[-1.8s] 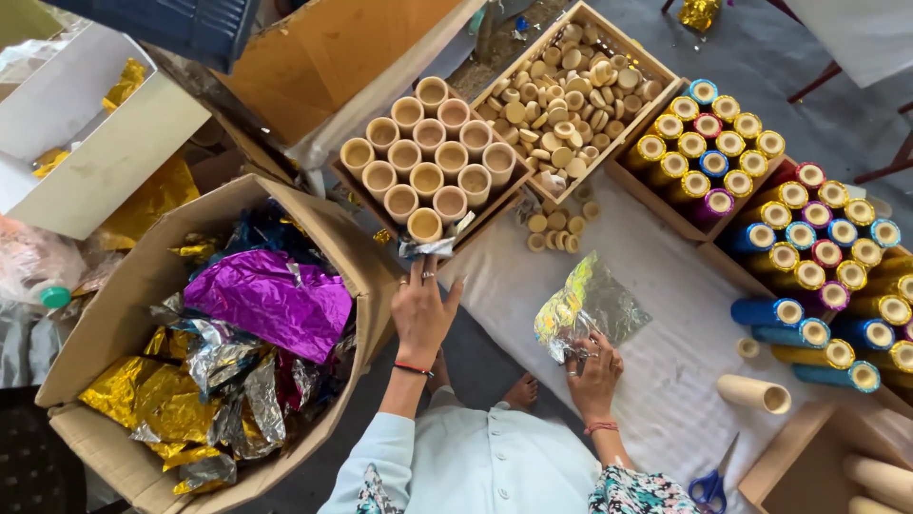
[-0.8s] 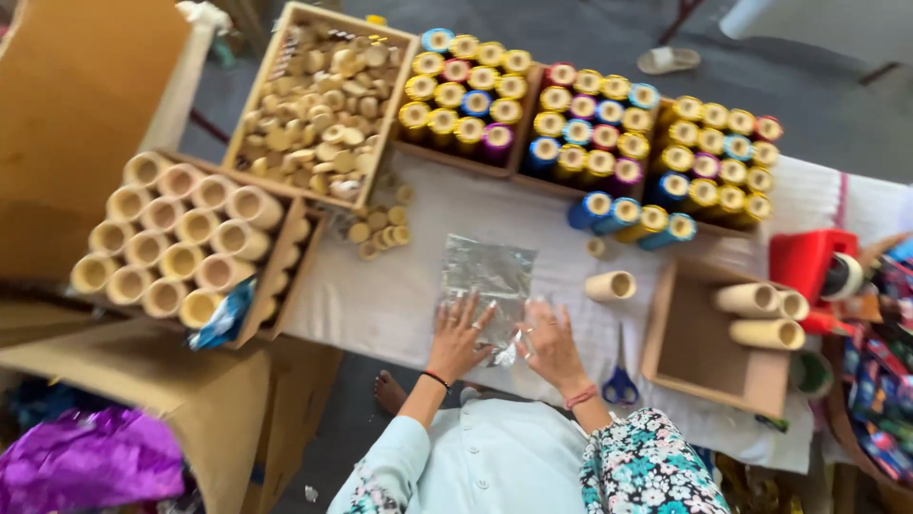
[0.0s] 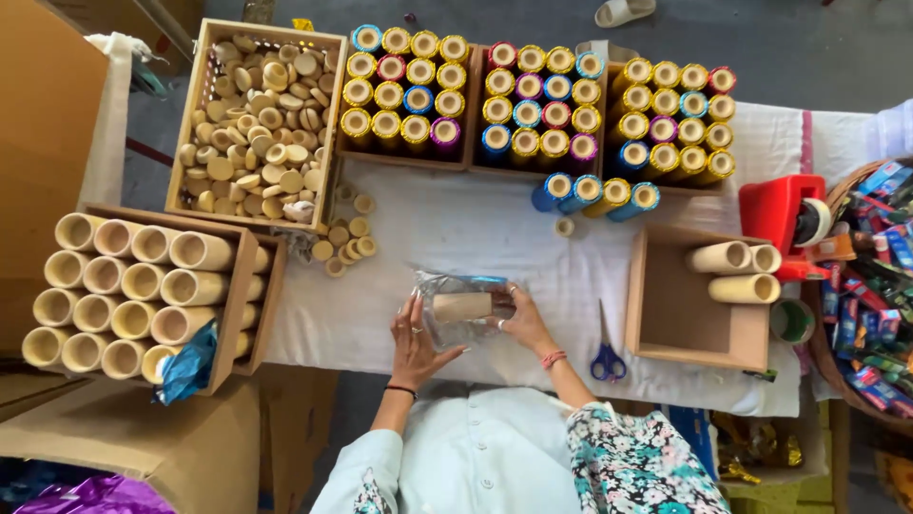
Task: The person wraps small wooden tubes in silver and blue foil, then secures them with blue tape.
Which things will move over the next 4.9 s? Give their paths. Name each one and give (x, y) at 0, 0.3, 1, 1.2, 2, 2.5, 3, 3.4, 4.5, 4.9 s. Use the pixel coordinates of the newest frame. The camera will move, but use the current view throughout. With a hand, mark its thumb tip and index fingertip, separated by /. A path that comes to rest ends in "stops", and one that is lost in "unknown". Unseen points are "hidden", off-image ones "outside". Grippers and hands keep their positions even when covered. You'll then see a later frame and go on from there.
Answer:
silver and blue foil sheet: (462, 304) (457, 304) (458, 298) (465, 298) (475, 283) (471, 286) (468, 294) (461, 297) (469, 275) (485, 277)
wooden tube: (462, 306) (463, 306) (464, 307) (465, 307) (471, 297) (470, 297) (468, 300) (461, 299) (470, 275) (486, 277)
left hand: (466, 347)/(422, 299) (454, 344)/(452, 332) (442, 303)/(440, 295) (443, 294)/(442, 290) (454, 310)/(466, 284) (455, 310)/(466, 286) (453, 303)/(457, 292) (454, 303)/(458, 281) (454, 286)/(464, 259) (399, 251)/(402, 252)
right hand: (487, 318)/(494, 288) (493, 308)/(493, 297) (476, 327)/(478, 306) (484, 297)/(487, 295) (513, 286)/(512, 285) (490, 274)/(491, 265) (489, 306)/(478, 289) (480, 318)/(471, 302) (483, 292)/(478, 270) (492, 297)/(506, 271)

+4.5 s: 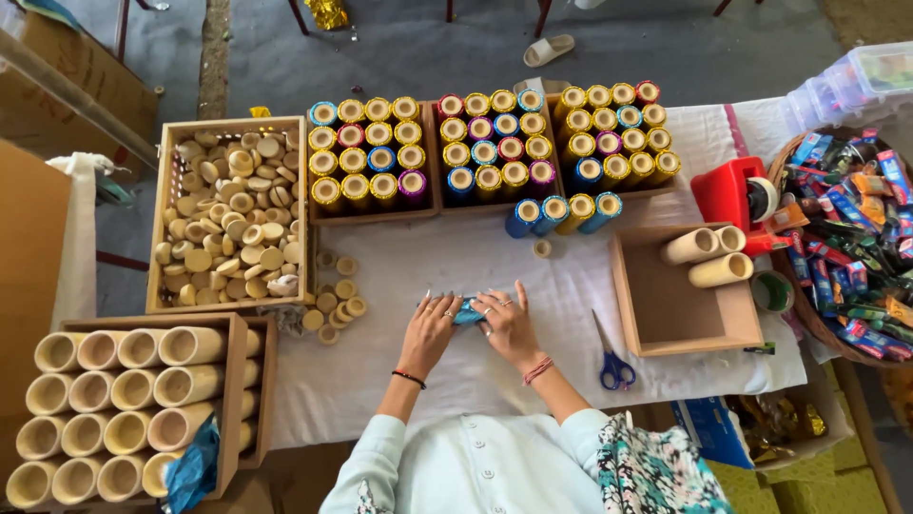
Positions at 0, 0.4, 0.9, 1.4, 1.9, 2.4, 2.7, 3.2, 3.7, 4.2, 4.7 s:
silver and blue foil sheet: (466, 311) (483, 309) (497, 331) (490, 303) (482, 317) (480, 322) (477, 326) (478, 304) (466, 296) (456, 295) (458, 298)
wooden tube: (466, 311) (483, 309) (497, 331) (486, 309) (482, 321) (480, 325) (477, 329) (478, 304) (467, 295) (458, 295) (458, 298)
left hand: (455, 325)/(459, 296) (395, 303)/(398, 303) (479, 351)/(479, 340) (490, 345)/(493, 321) (499, 351)/(483, 329) (500, 352)/(492, 331) (497, 348)/(497, 343) (499, 343)/(458, 285) (472, 312)/(458, 273) (452, 300)/(457, 281) (436, 278)/(435, 254)
right hand: (484, 325)/(474, 304) (494, 327)/(503, 298) (497, 353)/(513, 314) (495, 312)/(484, 304) (481, 312)/(485, 291) (470, 305)/(486, 295) (464, 292)/(470, 286) (484, 276)/(479, 287) (482, 302)/(483, 288) (469, 300)/(468, 285) (465, 299)/(464, 283)

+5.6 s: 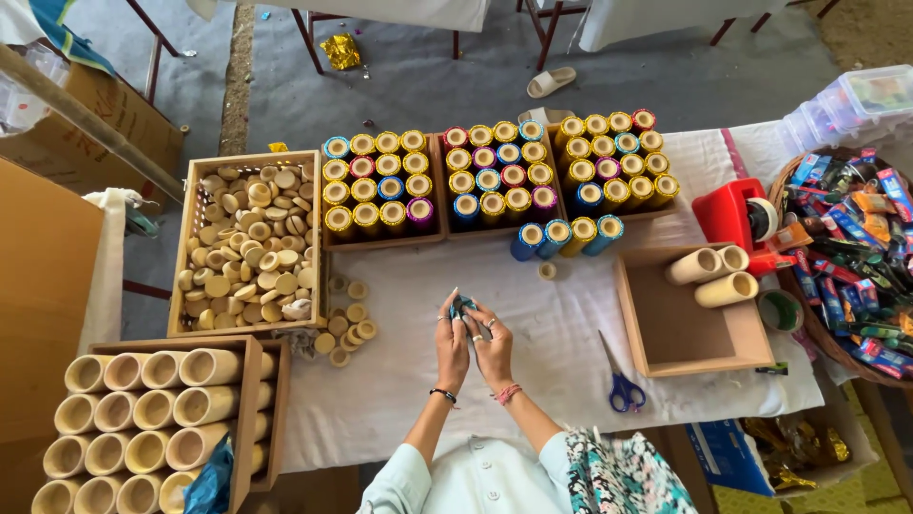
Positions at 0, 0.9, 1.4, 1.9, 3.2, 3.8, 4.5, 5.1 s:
silver and blue foil sheet: (462, 310) (459, 318) (458, 322) (464, 319) (464, 329) stops
piece of adhesive tape: hidden hidden hidden hidden hidden hidden (782, 231) (784, 271)
left hand: (457, 318)/(456, 292) (448, 321)/(446, 290) (455, 321)/(459, 302) (452, 314)/(450, 302) (459, 332)/(452, 306) (458, 328)/(446, 305) (459, 330)/(447, 312) (458, 328)/(446, 312)
right hand: (470, 319)/(468, 308) (465, 321)/(464, 303) (466, 318)/(462, 310) (467, 333)/(462, 317) (621, 363)/(623, 350) (787, 268)/(791, 265) (782, 237)/(784, 244) (782, 264)/(799, 265)

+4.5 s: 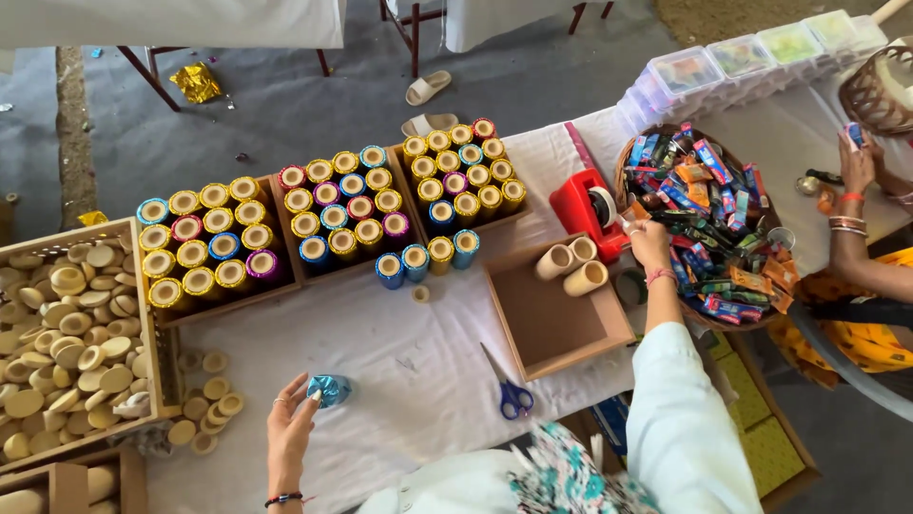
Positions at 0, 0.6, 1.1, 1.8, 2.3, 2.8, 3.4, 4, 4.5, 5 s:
silver and blue foil sheet: (330, 390) (325, 389) (315, 388) (307, 394) (304, 394) (309, 390) (318, 383) (349, 382) (355, 390) (360, 396)
wooden tube: (330, 390) (325, 389) (315, 388) (307, 396) (305, 397) (311, 392) (318, 383) (350, 384) (355, 392) (360, 398)
piece of adhesive tape: (622, 220) (632, 256) (541, 295) (314, 382) (300, 385) hidden hidden hidden hidden hidden
left hand: (316, 395)/(304, 375) (313, 394)/(302, 376) (307, 396)/(302, 378) (301, 397)/(296, 380) (299, 397)/(295, 379) (298, 396)/(294, 377) (280, 407)/(332, 398) (365, 393)/(329, 369) (354, 405)/(331, 374) (349, 390)/(351, 381)
right hand: (622, 226)/(626, 231) (629, 250)/(642, 248) (535, 291)/(551, 283) (309, 386)/(312, 367) (307, 387)/(304, 374) (318, 381)/(326, 352) (307, 385)/(322, 366) (375, 377)/(366, 366) (363, 378)/(359, 367) (361, 390)/(353, 382)

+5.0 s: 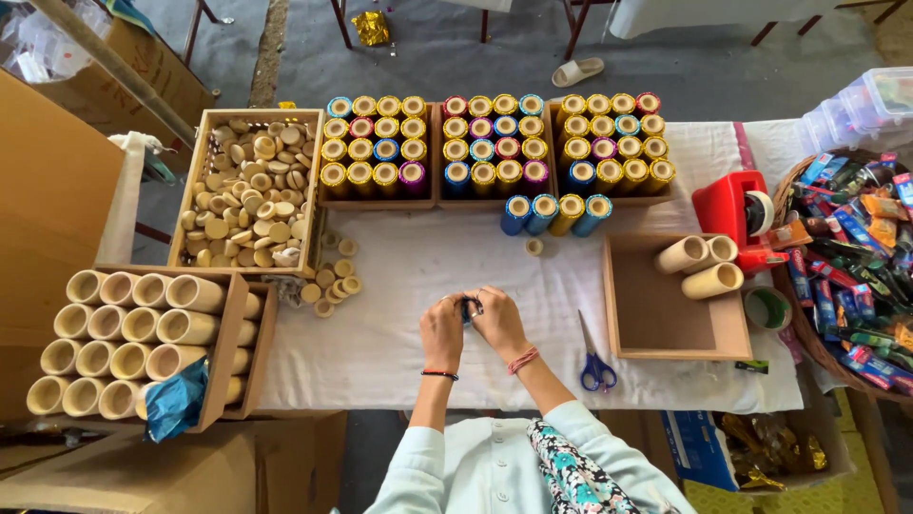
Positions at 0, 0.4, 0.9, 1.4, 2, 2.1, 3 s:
silver and blue foil sheet: (466, 308) (463, 304) (466, 301) (472, 299) (474, 299) (476, 300) (473, 291)
wooden tube: (466, 310) (463, 305) (466, 304) (472, 301) (474, 299) (476, 300) (473, 292)
round wooden cap: (534, 247) (534, 247) (534, 247) (534, 247) (534, 247) (534, 247) (478, 291)
left hand: (458, 300)/(461, 295) (460, 306)/(453, 296) (465, 302)/(461, 297) (473, 298)/(471, 299) (467, 295)/(462, 285) (470, 298)/(465, 284) (465, 290)/(466, 271)
right hand: (470, 302)/(465, 293) (475, 298)/(477, 294) (475, 297)/(475, 290) (482, 296)/(479, 289) (495, 274)/(495, 272) (523, 258)/(526, 245) (476, 300)/(474, 274)

